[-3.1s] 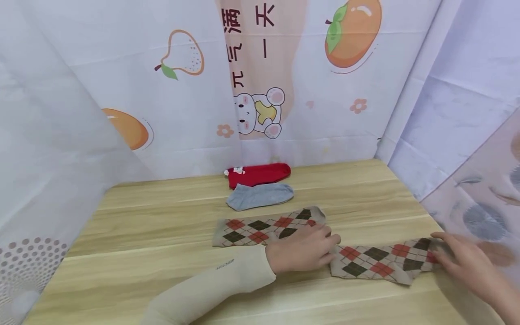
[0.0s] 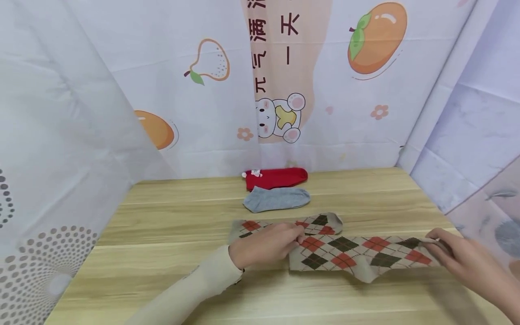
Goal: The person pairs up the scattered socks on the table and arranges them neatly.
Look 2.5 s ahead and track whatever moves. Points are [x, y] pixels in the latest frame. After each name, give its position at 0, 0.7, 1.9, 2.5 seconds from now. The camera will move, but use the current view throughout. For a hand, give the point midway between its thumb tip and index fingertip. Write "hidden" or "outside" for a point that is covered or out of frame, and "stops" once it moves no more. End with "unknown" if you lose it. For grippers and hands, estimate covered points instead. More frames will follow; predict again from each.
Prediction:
beige argyle sock: [363, 253] [323, 240] [283, 228] [285, 229]
left hand: [299, 246] [266, 237] [233, 226] [238, 230]
right hand: [426, 246] [385, 231] [332, 218] [330, 221]

